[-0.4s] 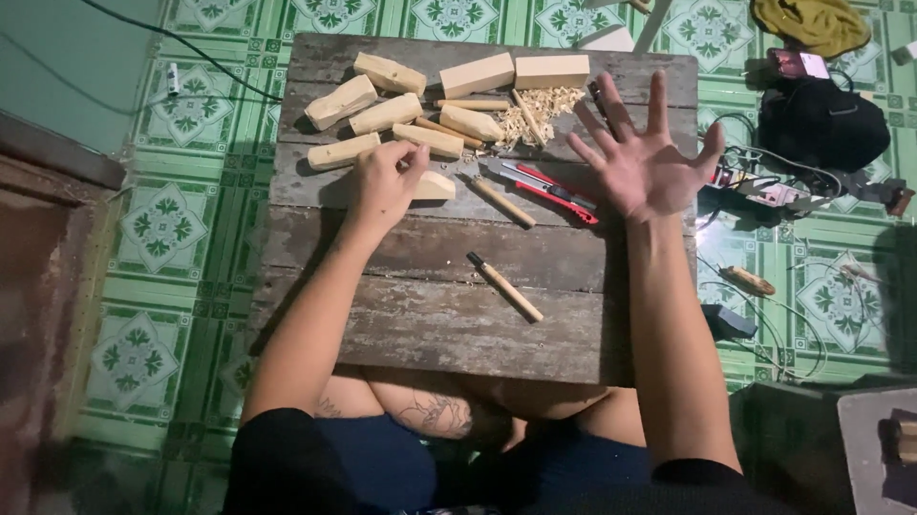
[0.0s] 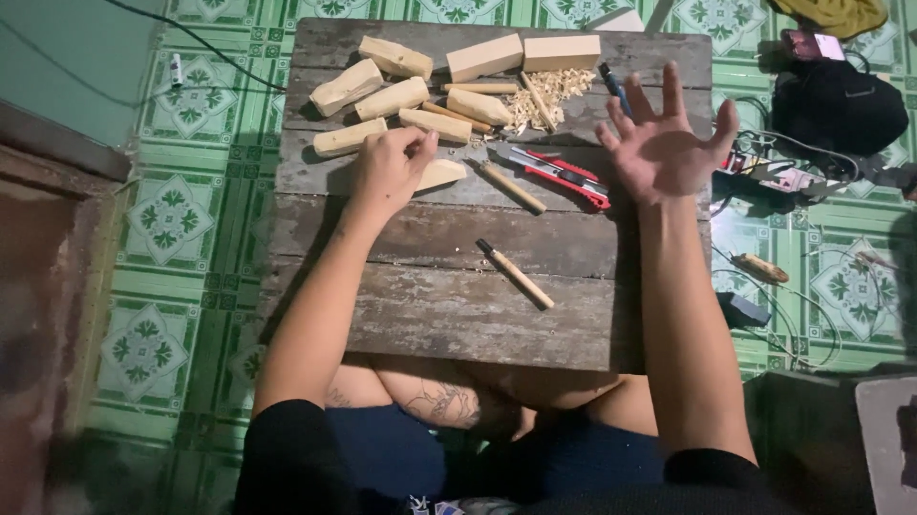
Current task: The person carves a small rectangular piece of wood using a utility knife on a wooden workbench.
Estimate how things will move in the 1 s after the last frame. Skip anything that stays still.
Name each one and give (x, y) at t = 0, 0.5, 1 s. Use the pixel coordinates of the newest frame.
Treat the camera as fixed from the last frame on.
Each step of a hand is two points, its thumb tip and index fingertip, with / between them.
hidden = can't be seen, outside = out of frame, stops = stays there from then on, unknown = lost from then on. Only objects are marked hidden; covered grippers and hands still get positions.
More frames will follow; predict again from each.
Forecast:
left hand: (432, 137)/(424, 151) (421, 152)/(433, 153) (428, 189)/(441, 162)

